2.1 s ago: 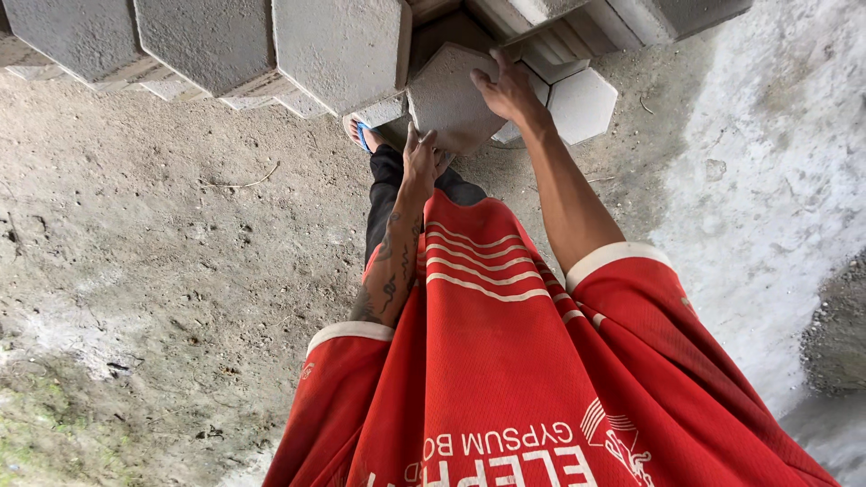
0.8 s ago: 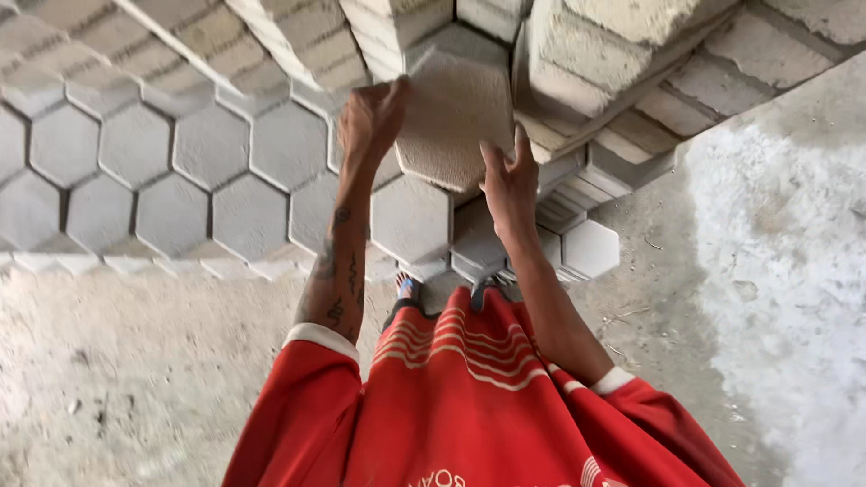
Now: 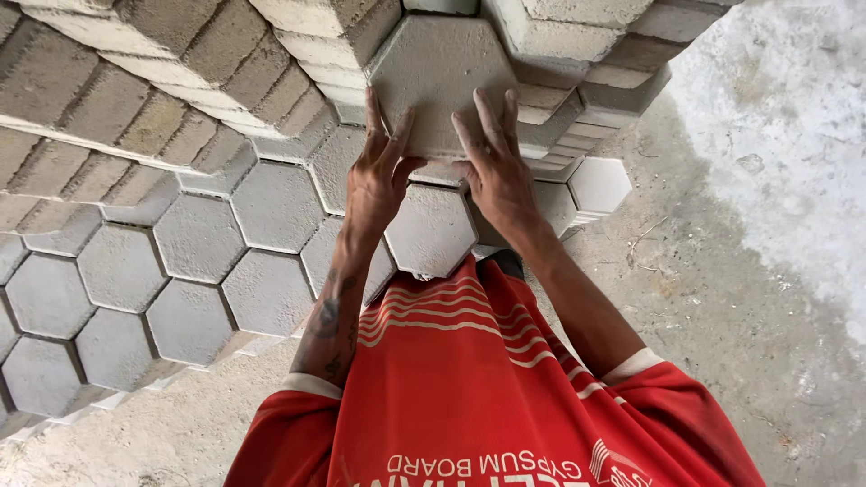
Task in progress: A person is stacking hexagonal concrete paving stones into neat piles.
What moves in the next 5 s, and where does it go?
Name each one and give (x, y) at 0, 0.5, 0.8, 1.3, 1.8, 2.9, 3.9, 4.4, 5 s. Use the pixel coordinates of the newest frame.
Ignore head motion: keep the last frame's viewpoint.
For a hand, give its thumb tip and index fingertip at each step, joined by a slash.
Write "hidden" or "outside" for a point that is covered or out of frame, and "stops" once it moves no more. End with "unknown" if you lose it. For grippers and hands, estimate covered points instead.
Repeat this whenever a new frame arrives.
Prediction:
grey hexagonal paving stone: (441, 85) (435, 44) (425, 43) (434, 47) (433, 47) (428, 54) (412, 43) (419, 46) (413, 90)
left hand: (425, 156)/(415, 110) (413, 121)/(401, 67) (408, 117)/(393, 66) (384, 73)/(353, 60) (384, 50)/(345, 66) (368, 58)/(344, 61) (362, 90)/(353, 61) (405, 117)/(363, 70) (407, 151)/(371, 116)
right hand: (453, 160)/(453, 114) (434, 126)/(439, 78) (426, 122)/(432, 75) (448, 126)/(494, 85) (461, 128)/(484, 97) (445, 98)/(455, 89) (397, 96)/(398, 66) (419, 125)/(424, 73) (473, 135)/(467, 103)

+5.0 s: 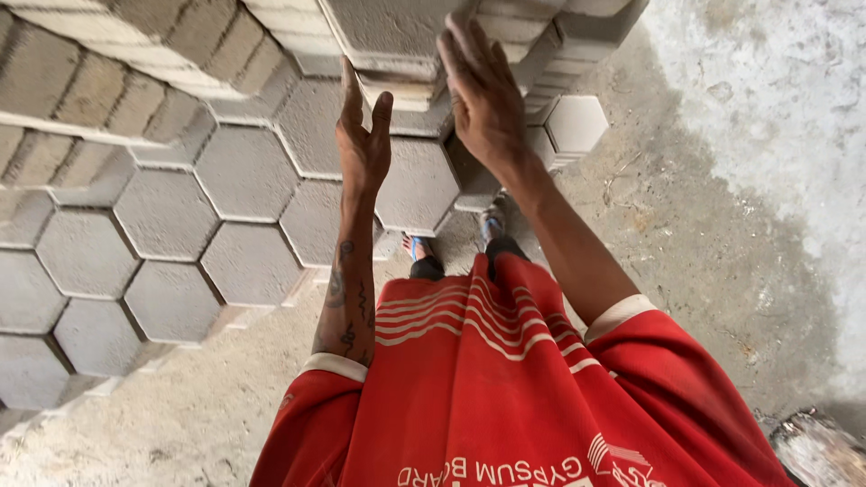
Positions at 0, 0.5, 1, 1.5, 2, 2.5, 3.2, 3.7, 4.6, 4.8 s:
grey hexagonal paving stone: (470, 170) (470, 170) (470, 170) (470, 170) (470, 170) (470, 170) (470, 170) (470, 170) (495, 168) (495, 172)
left hand: (388, 97)/(344, 61) (516, 191)/(514, 211) (482, 231)/(481, 230) (468, 221)/(467, 223) (470, 227)/(470, 226) (474, 222)/(474, 222) (474, 216)/(475, 216) (481, 199)/(470, 203) (470, 221)/(482, 204) (457, 226)/(468, 213)
right hand: (456, 75)/(448, 38) (549, 169)/(544, 170) (485, 168)/(473, 150) (477, 166)/(458, 166) (477, 161)/(465, 164) (475, 171)/(460, 177) (495, 169)/(480, 157) (505, 155)/(509, 143) stops

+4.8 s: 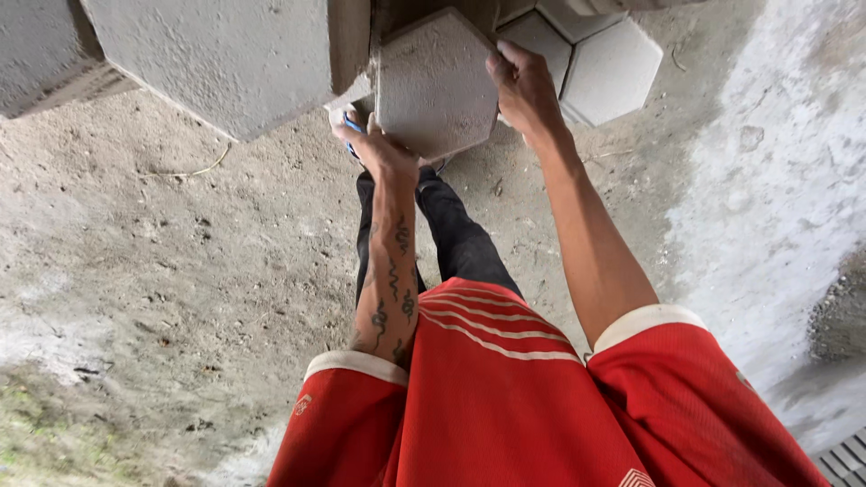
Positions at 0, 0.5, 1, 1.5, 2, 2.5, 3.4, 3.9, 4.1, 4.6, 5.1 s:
grey hexagonal paving stone: (436, 84) (436, 76) (447, 146) hidden hidden hidden hidden hidden hidden hidden hidden
left hand: (334, 128)/(376, 110) (370, 114)/(359, 113) (390, 149)/(372, 138) unknown
right hand: (489, 60)/(500, 40) (491, 49)/(483, 29) (486, 143)/(513, 129) outside/(752, 334) unknown

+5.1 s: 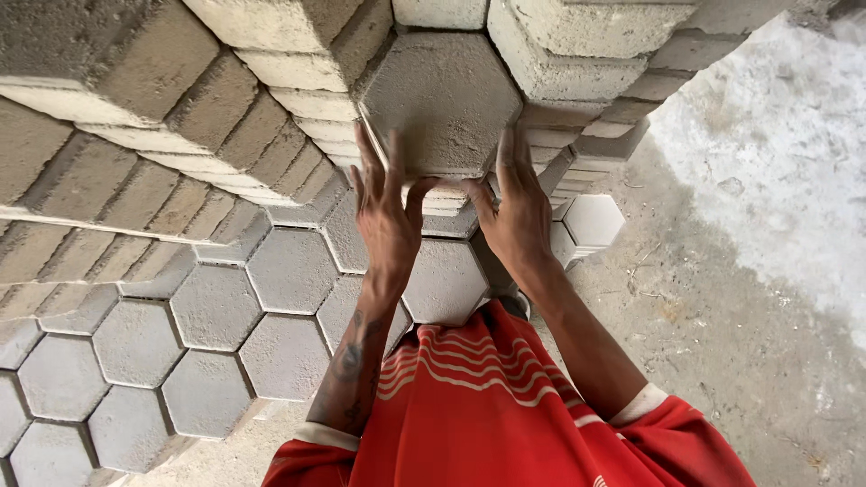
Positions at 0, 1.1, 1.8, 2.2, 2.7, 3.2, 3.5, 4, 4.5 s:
grey hexagonal paving stone: (441, 104) (471, 117) stops
left hand: (434, 178)/(396, 130) (447, 210)/(426, 185) (535, 342)/(530, 333) (516, 337)/(518, 343) (504, 329)/(507, 330) (499, 336)/(503, 335) (502, 308)/(500, 311) (496, 304)/(493, 302) (495, 299)/(488, 299)
right hand: (465, 182)/(505, 127) (505, 194)/(491, 167) (562, 290)/(570, 296) (520, 284)/(512, 251) (506, 289)/(497, 266) (521, 285)/(529, 288) (521, 253)/(521, 247) (530, 254)/(529, 236) (514, 258)/(518, 241)

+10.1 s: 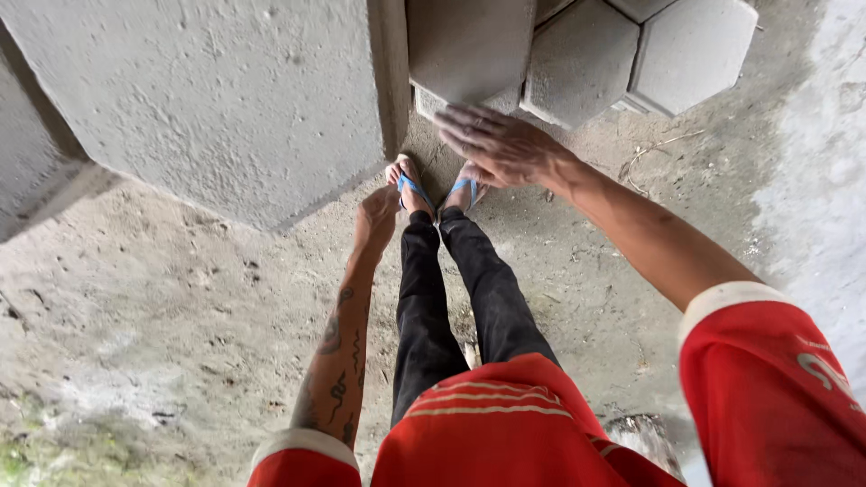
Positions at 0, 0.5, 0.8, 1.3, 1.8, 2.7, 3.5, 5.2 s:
grey hexagonal paving stone: (470, 47) (470, 47) (485, 50) (483, 100) (477, 107) hidden hidden hidden
left hand: (397, 186)/(400, 210) (422, 175)/(429, 177) (434, 148)/(436, 181) (426, 140)/(414, 123) (437, 143)/(410, 122) unknown
right hand: (461, 175)/(435, 131) (493, 69)/(543, 38) (536, 65)/(524, 82) (524, 89)/(548, 52) (507, 82)/(523, 61) unknown

